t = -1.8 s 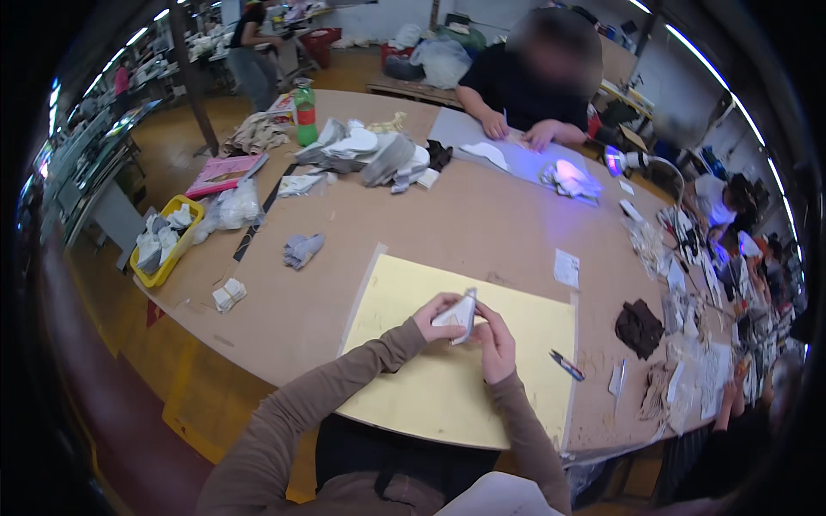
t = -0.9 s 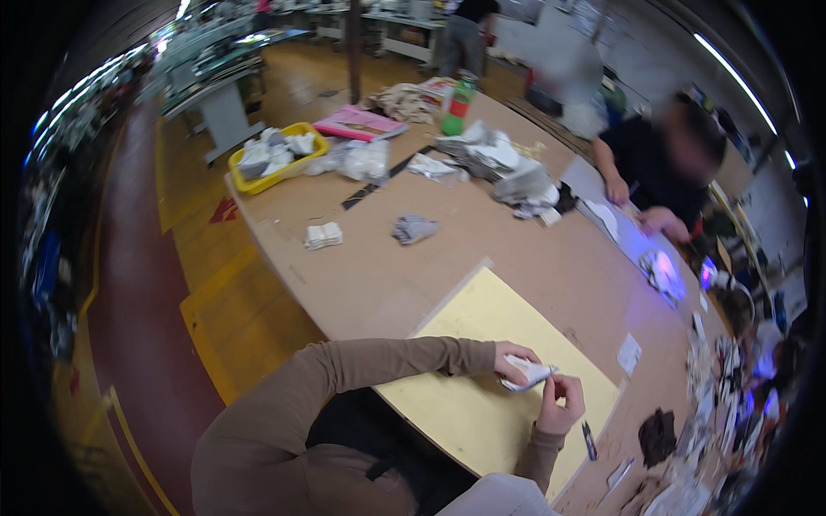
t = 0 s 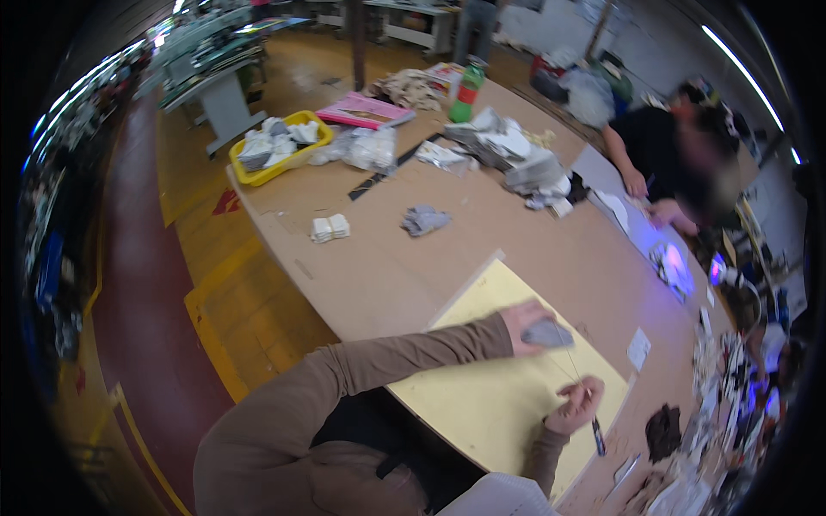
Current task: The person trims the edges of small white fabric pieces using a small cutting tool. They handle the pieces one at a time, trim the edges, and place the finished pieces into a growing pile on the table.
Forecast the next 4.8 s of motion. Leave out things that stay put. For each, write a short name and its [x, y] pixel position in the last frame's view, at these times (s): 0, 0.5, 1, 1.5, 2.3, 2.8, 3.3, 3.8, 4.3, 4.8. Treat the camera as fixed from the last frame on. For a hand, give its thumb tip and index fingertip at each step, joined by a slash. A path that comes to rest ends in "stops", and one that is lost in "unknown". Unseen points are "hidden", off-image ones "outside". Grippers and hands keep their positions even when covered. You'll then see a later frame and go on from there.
stack of gray-white fabric pieces: [547, 335] [540, 350] stops
stack of gray-white fabric pieces: [425, 221] [425, 221] [425, 221] [442, 218] [537, 437] [531, 437] [530, 454] [525, 447] [506, 403] [520, 424]
thin rubber band: hidden hidden hidden hidden hidden hidden hidden [548, 461] [501, 443] [520, 451]
left hand: [534, 352]/[551, 322] [526, 368]/[548, 327] [510, 319]/[518, 253] [449, 230]/[435, 198] [514, 454]/[526, 399] [515, 443]/[511, 410] [511, 460]/[529, 423] [513, 441]/[524, 417] [496, 387]/[500, 375] [502, 405]/[513, 395]
right hand: [578, 389]/[579, 387] [582, 391]/[580, 389] [642, 426]/[638, 424] [614, 477]/[620, 473] [525, 447]/[543, 438] [519, 445]/[527, 444] [548, 459]/[551, 465] [562, 467]/[565, 472] [492, 460]/[499, 466] [512, 442]/[522, 439]

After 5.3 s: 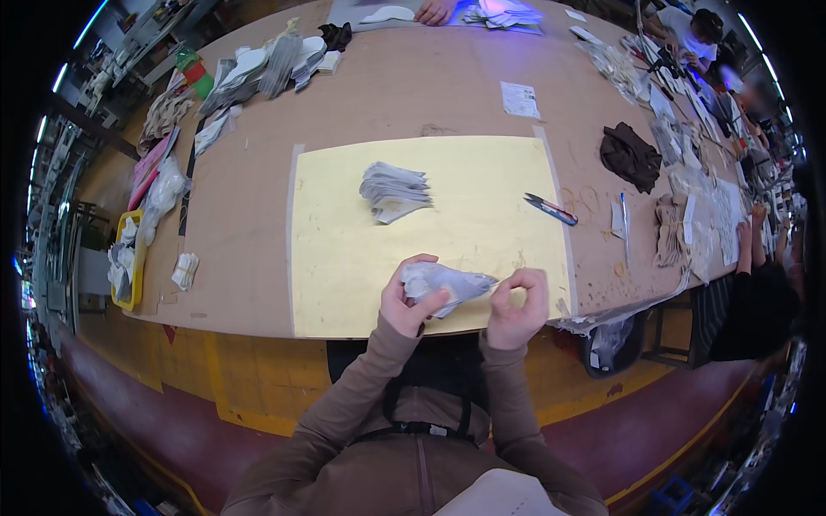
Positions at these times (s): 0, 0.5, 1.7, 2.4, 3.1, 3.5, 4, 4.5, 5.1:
stack of gray-white fabric pieces: [445, 284] [439, 310] [402, 253] [421, 261] [412, 256] [367, 233] [386, 232] [410, 225] [430, 196]
left hand: [433, 289]/[429, 258] [421, 306]/[462, 280] [399, 262]/[402, 231] [389, 238]/[406, 229] [402, 249]/[405, 224] [335, 226]/[368, 208] [363, 230]/[370, 213] [405, 226]/[375, 175] [406, 203]/[362, 155]
right hand: [502, 279]/[510, 281] [529, 265]/[527, 267] [607, 224]/[617, 214] [466, 266]/[463, 249] [512, 251]/[504, 227] [555, 246]/[552, 233] [547, 247]/[544, 235] [539, 248]/[539, 236] [602, 319]/[622, 323]

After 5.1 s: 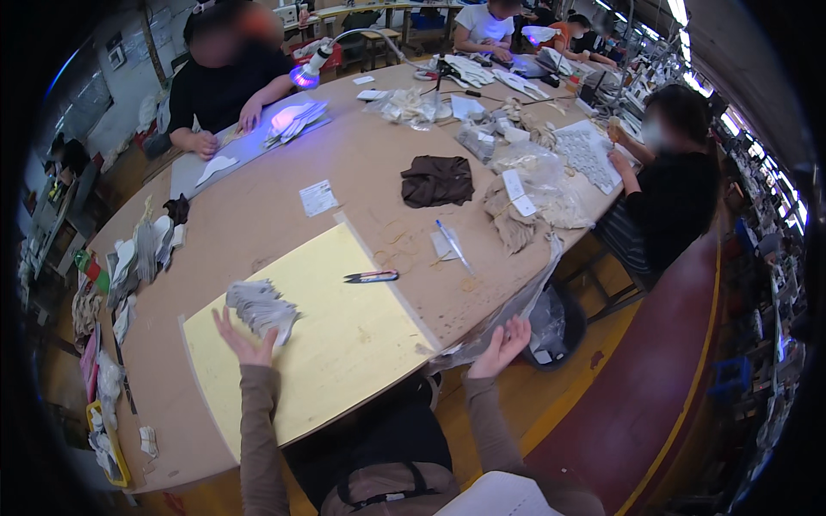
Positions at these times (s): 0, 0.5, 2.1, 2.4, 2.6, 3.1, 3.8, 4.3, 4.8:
thread snips: [372, 277] [372, 277] [372, 277] [372, 277] [372, 277] [375, 291] [295, 392] stops
white fabric piece with cutout: hidden hidden hidden hidden [287, 323] [289, 339] [273, 387] stops
left hand: [273, 329]/[223, 307] [271, 396]/[239, 377] [289, 393]/[280, 382] [279, 381]/[271, 371] [281, 349]/[268, 336] [296, 356]/[282, 353] [286, 402]/[271, 381] [293, 407]/[278, 385] [290, 408]/[277, 387]
right hand: [494, 331]/[518, 320] [423, 352]/[413, 349] [437, 337]/[428, 335] [390, 401]/[391, 389] [404, 433]/[373, 419] [389, 290]/[383, 279] [302, 399]/[281, 381] stops

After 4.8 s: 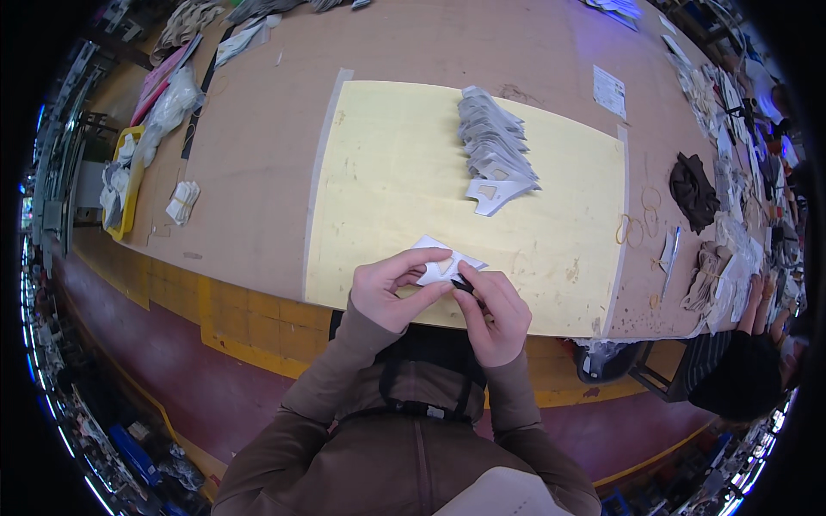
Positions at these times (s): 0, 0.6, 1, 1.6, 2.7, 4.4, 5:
thread snips: [465, 285] [464, 287] [471, 282] [470, 292] [512, 302] hidden [473, 291]
white fabric piece with cutout: [445, 262] [447, 265] [446, 264] [453, 263] [381, 204] stops
white fabric piece with cutout: [494, 193] [494, 193] [494, 193] [494, 193] [480, 231] [446, 265] [446, 261]
left hand: [442, 289]/[444, 252] [438, 291]/[439, 254] [439, 287]/[442, 255] [446, 282]/[447, 250] [460, 239]/[450, 206] [442, 286]/[441, 255] [436, 283]/[434, 248]
right hand: [458, 293]/[463, 264] [459, 295]/[461, 270] [459, 293]/[456, 272] [472, 297]/[464, 280] [494, 305]/[504, 276] [465, 296]/[464, 272] [464, 300]/[467, 270]

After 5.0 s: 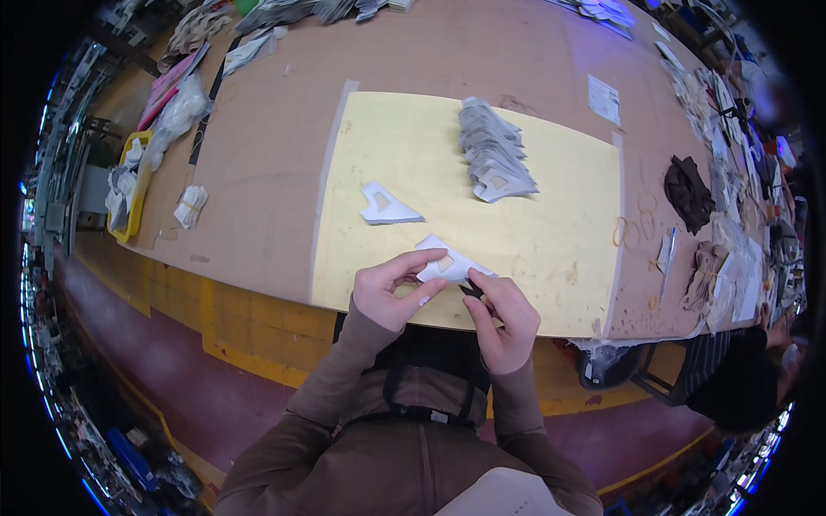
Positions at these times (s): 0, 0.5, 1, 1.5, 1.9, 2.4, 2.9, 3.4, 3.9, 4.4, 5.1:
thread snips: [475, 292] [469, 292] [472, 296] [473, 292] [471, 290] [464, 288] [488, 282] [464, 286] [472, 278] [464, 286] [492, 288]

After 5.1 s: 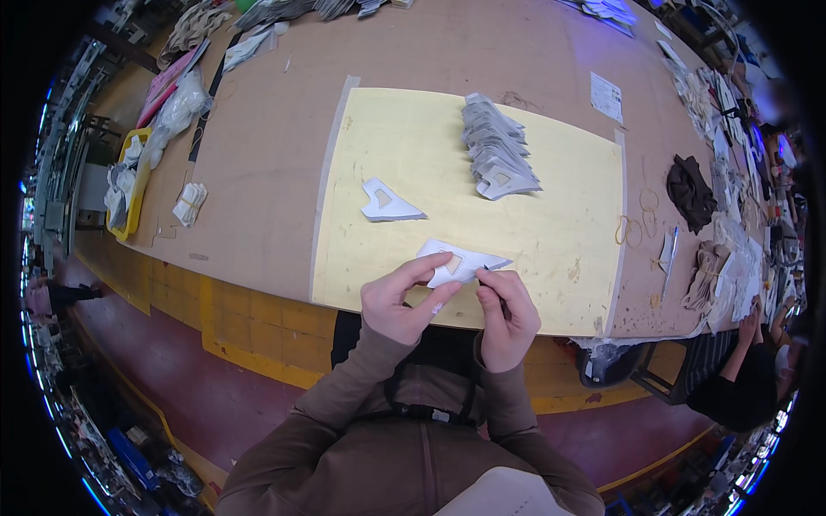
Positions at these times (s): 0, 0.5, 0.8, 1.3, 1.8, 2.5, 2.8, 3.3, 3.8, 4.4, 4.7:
thread snips: [494, 286] [467, 280] [477, 276] [472, 295] [525, 298] [544, 336] [524, 305] [495, 286] [496, 294] stops
white fabric piece with cutout: [458, 263] [454, 262] [446, 252] [390, 207] stops
white fabric piece with cutout: [503, 183] [503, 183] [503, 183] [503, 183] [503, 183] [510, 202] [502, 265] [485, 260] [482, 265] stops
left hand: [448, 291]/[440, 255] [444, 289]/[436, 256] [435, 268]/[423, 236] [441, 286]/[443, 270] [422, 265]/[426, 262] [493, 208]/[481, 196] [488, 265]/[486, 248] [477, 284]/[481, 253] [476, 297]/[484, 262] stops
right hand: [477, 290]/[476, 273] [465, 289]/[467, 264] [469, 287]/[466, 268] [452, 296]/[464, 277] [511, 297]/[522, 284] [527, 330]/[542, 315] [511, 308]/[525, 286] [494, 300]/[503, 275] stops

